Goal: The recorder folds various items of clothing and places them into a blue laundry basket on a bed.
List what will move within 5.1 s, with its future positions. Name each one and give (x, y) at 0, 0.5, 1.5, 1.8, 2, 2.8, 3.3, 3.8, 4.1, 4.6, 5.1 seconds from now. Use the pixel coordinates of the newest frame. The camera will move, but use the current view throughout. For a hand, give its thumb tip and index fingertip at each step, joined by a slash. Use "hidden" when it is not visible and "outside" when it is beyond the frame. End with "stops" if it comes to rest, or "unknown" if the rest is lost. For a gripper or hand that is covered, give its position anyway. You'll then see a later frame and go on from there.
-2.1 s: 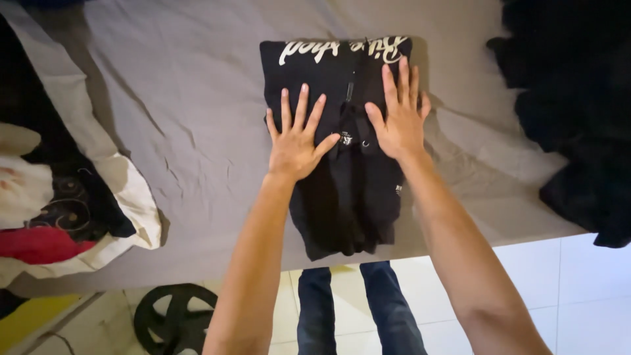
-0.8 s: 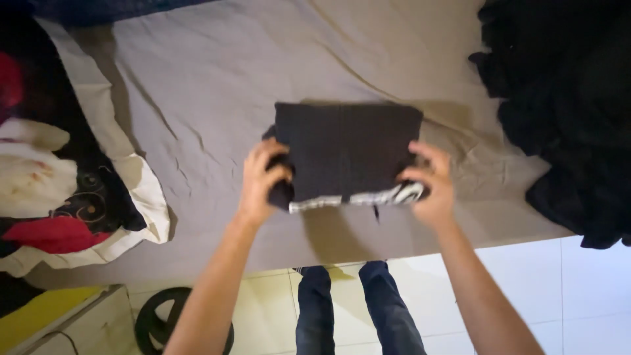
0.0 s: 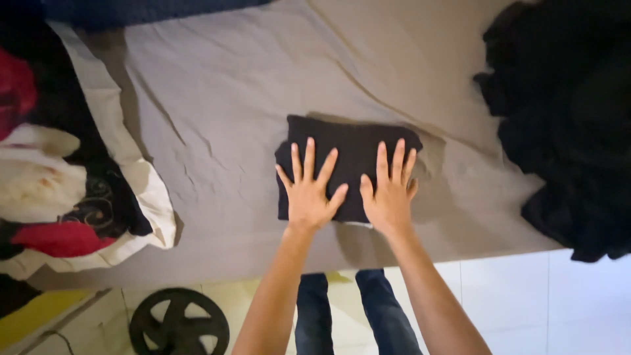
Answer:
black zip hoodie with white lettering: (349, 168) (349, 173) (272, 215) outside outside outside outside stops
left hand: (348, 187)/(334, 150) (316, 177)/(271, 154) (158, 262)/(153, 219) outside outside outside outside outside outside outside (379, 16)/outside
right hand: (365, 182)/(384, 150) (368, 183)/(410, 150) (337, 204)/(337, 178) outside outside outside outside outside outside outside (538, 119)/(605, 108)

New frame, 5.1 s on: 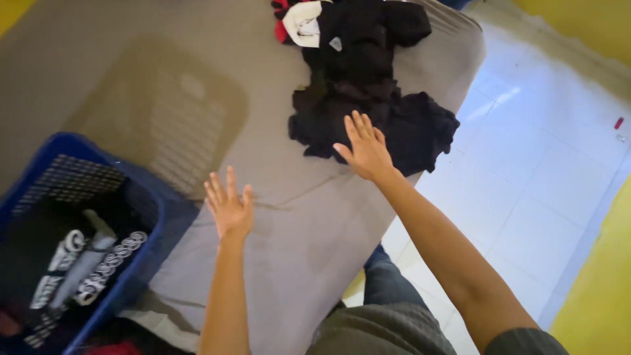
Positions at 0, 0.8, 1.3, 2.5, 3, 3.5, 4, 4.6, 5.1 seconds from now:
black short-sleeved polo shirt: hidden (398, 123) (411, 122) (295, 251) (310, 228) (323, 224) (335, 242) (328, 262) (302, 245)
left hand: (251, 189)/(228, 168) (390, 163)/(364, 138) (369, 169)/(369, 166) (325, 269)/(324, 273) (317, 324)/(322, 319) (352, 287)/(336, 287) (343, 341)/(338, 339) (256, 322)/(244, 320) (226, 308)/(197, 336)
right hand: (337, 146)/(349, 117) (406, 145)/(402, 137) (438, 141)/(423, 106) (309, 216)/(307, 206) (311, 121)/(305, 114) (398, 232)/(393, 218) (374, 191)/(375, 186) (316, 179)/(309, 164) (282, 159)/(278, 149)

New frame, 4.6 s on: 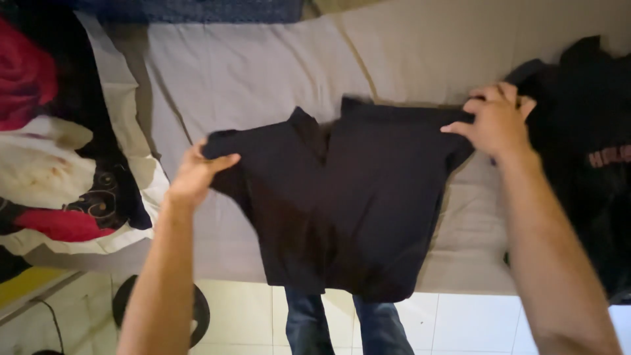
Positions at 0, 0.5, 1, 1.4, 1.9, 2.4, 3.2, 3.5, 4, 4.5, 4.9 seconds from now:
black short-sleeved polo shirt: (340, 192) (344, 150) (342, 161) (340, 175) (348, 160) (356, 168) (349, 175) (349, 175) (349, 170) (343, 185) (349, 184)
left hand: (237, 157)/(228, 135) (225, 100)/(172, 85) (279, 252)/(266, 249) (250, 284)/(235, 269) (301, 306)/(276, 296) (280, 322)/(285, 319) (304, 263)/(310, 257) (322, 89)/(301, 83) (312, 50)/(292, 25) (284, 88)/(261, 78) (281, 78)/(262, 46)
right hand: (448, 134)/(466, 113) (475, 73)/(493, 59) (410, 241)/(429, 241) (459, 266)/(464, 270) (413, 296)/(433, 285) (477, 310)/(472, 307) (493, 238)/(495, 237) (507, 117)/(523, 109) (515, 61)/(529, 46) (404, 57)/(420, 48) (375, 62)/(393, 50)

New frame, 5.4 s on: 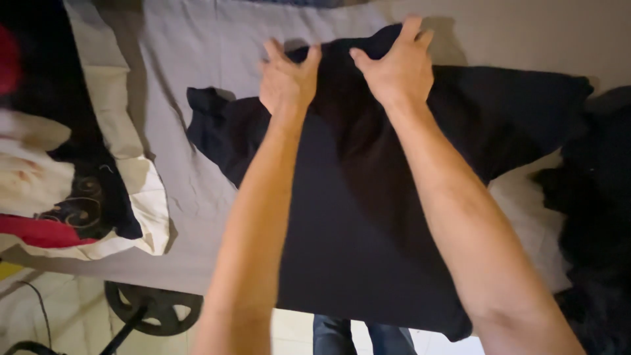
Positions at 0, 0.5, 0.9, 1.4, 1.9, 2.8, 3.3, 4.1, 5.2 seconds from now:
black short-sleeved polo shirt: (360, 187) (360, 200) (358, 201) (363, 202) (368, 199) (363, 189) (361, 189) (362, 195) (370, 205)
left hand: (315, 49)/(276, 42) (294, 90)/(281, 83) (263, 91)/(274, 87) (261, 63)/(269, 71) (308, 83)/(281, 77) (282, 86)/(286, 55) (308, 88)/(302, 69) (300, 81)/(313, 63) (323, 69)/(318, 55)
right hand: (357, 53)/(406, 22) (429, 73)/(426, 64) (424, 65)/(413, 59) (439, 55)/(432, 56) (406, 81)/(430, 65) (396, 66)/(402, 52) (382, 54)/(385, 31) (416, 52)/(424, 35) (404, 66)/(415, 43)

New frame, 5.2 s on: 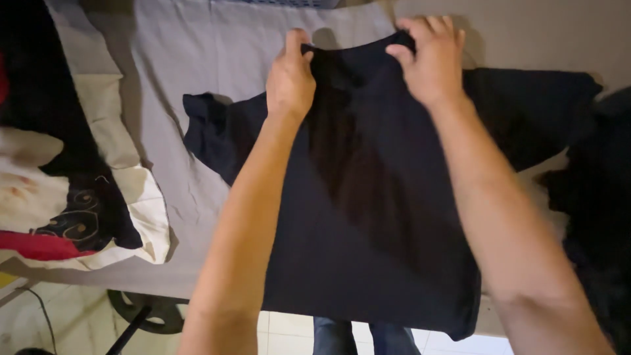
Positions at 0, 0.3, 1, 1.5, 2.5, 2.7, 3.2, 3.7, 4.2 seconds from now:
black short-sleeved polo shirt: (363, 192) (362, 197) (366, 184) (401, 215) (369, 210) (380, 218) (430, 251) (429, 241) (418, 223)
left hand: (308, 55)/(302, 41) (352, 108)/(350, 69) (415, 141)/(432, 108) (426, 89)/(449, 56) (440, 120)/(445, 112) (455, 119)/(456, 118) (464, 122)/(468, 124) (442, 114)/(441, 117) (466, 178)/(495, 148)
right hand: (390, 49)/(401, 24) (356, 89)/(381, 42) (554, 114)/(560, 132) (507, 147)/(544, 127) (442, 301)/(463, 295) (458, 328)/(471, 325) outside outside (467, 316)/(500, 311)

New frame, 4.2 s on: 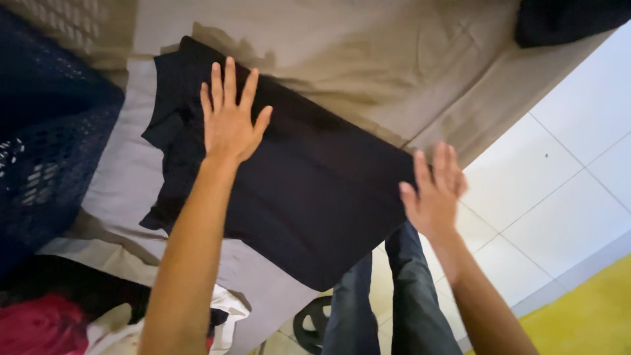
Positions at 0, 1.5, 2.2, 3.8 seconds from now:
black short-sleeved polo shirt: (281, 168) (154, 226) (193, 196) (226, 182)
left hand: (266, 106)/(252, 67) (96, 284)/(88, 282) (116, 234)/(100, 233) (106, 192)/(87, 192)
right hand: (406, 182)/(419, 152) (125, 289)/(67, 276) (169, 218)/(165, 207) unknown

